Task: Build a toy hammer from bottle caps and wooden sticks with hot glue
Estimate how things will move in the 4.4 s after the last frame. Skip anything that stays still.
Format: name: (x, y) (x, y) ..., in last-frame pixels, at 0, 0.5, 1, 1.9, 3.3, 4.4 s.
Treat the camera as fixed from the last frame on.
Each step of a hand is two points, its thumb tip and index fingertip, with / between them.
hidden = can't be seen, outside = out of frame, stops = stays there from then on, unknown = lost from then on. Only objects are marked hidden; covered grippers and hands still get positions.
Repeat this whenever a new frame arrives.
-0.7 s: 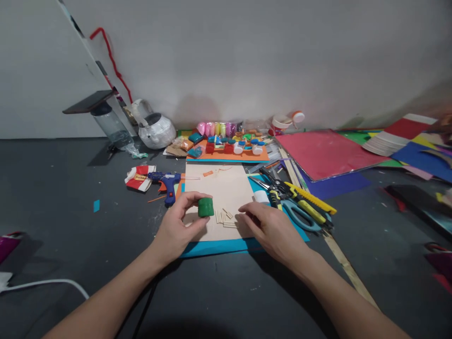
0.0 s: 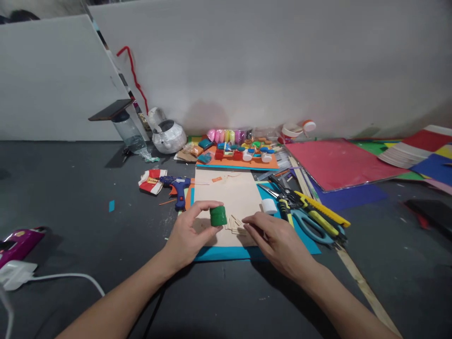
green joined bottle caps: (218, 216) (210, 213) (179, 194) (163, 185) (177, 184) (194, 195)
blue hot glue gun: (178, 186) (178, 186) (178, 186) (186, 178) (208, 163) (245, 192)
red and white flattened paper cup: (152, 182) (152, 182) (152, 182) (156, 176) (172, 168) (172, 168)
left hand: (217, 224)/(219, 206) (213, 219)/(213, 203) (190, 201)/(180, 185) (169, 182)/(168, 183) (183, 188)/(178, 180) (197, 203)/(195, 189)
right hand: (247, 223)/(243, 227) (243, 212)/(238, 209) (184, 193)/(188, 193) (189, 188)/(192, 184) (206, 172)/(211, 181) (242, 208)/(245, 212)

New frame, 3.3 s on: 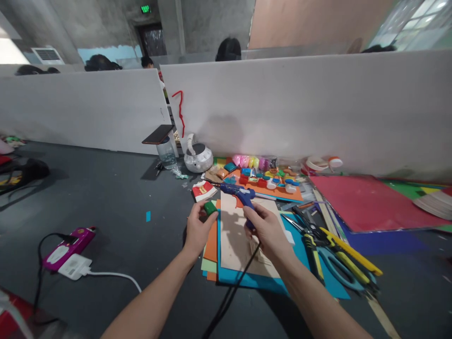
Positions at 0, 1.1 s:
green joined bottle caps: (210, 208) (226, 223)
blue hot glue gun: (242, 196) (276, 228)
left hand: (215, 212)/(209, 203) (227, 229)/(226, 216)
right hand: (242, 206)/(244, 212) (274, 244)/(274, 246)

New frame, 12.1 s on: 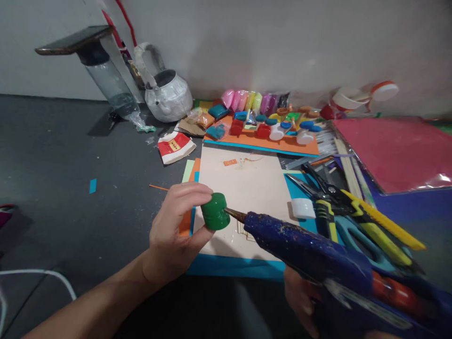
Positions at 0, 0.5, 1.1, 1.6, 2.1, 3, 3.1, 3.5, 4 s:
green joined bottle caps: (215, 212) (216, 212) (205, 200) (104, 156) (143, 166) (220, 229) (221, 228) (221, 226) (224, 228)
blue hot glue gun: hidden hidden (332, 235) (217, 167) (196, 155) (197, 163) stops
left hand: (213, 213)/(214, 197) (213, 212)/(215, 199) (206, 208)/(199, 188) (116, 164)/(83, 145) (153, 179)/(132, 158) (217, 235)/(220, 217) (217, 234)/(220, 216) (218, 231)/(219, 213) (222, 232)/(224, 216)

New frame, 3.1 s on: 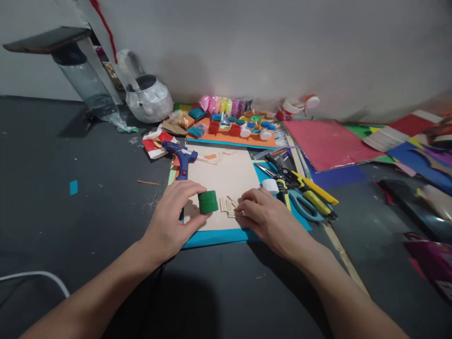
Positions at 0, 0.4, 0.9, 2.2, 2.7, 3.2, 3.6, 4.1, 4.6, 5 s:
green joined bottle caps: (208, 202) (207, 201) (210, 205) (211, 204) (211, 204) (211, 204) (211, 205) (214, 210) (219, 216) (222, 220)
bundle of long wooden sticks: (235, 216) (235, 216) (235, 216) (235, 216) (235, 216) (235, 216) (243, 220) (242, 212) (246, 216) (243, 218)
left hand: (205, 207)/(206, 192) (206, 207)/(206, 191) (209, 209)/(209, 195) (209, 210)/(209, 195) (208, 210)/(209, 195) (209, 210)/(209, 196) (209, 211)/(209, 196) (211, 214)/(213, 200) (217, 224)/(222, 205) (219, 226)/(226, 208)
right hand: (242, 213)/(241, 218) (239, 215)/(238, 217) (239, 202)/(232, 201) (229, 203)/(221, 201) (237, 201)/(232, 200) (240, 201)/(238, 204) (246, 219)/(247, 221) (244, 214)/(248, 222) (246, 214)/(245, 218) (246, 215)/(242, 219)

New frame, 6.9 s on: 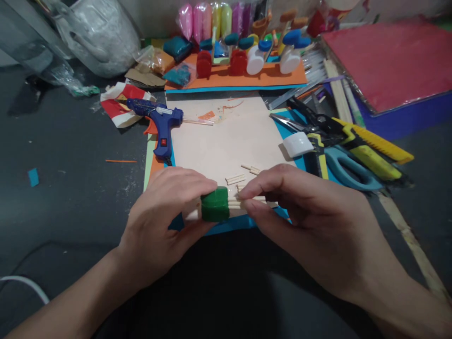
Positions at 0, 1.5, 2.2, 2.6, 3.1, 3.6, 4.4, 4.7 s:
green joined bottle caps: (215, 204) (210, 199) (212, 201) (213, 200) (213, 199) (203, 188) (205, 191) (209, 193)
bundle of long wooden sticks: (247, 203) (237, 196) (242, 197) (241, 196) (242, 196) (232, 183) (236, 187) (238, 188)
left hand: (215, 213)/(222, 189) (211, 208)/(212, 185) (211, 206)/(211, 185) (212, 205)/(212, 186) (212, 205)/(212, 186) (201, 197)/(201, 175) (205, 201)/(203, 180) (209, 203)/(207, 182)
right hand: (249, 197)/(248, 209) (243, 196)/(239, 195) (240, 203)/(239, 195) (235, 203)/(235, 199) (237, 203)/(234, 190) (268, 169)/(256, 166) (249, 188)/(246, 184) (247, 191)/(237, 185)

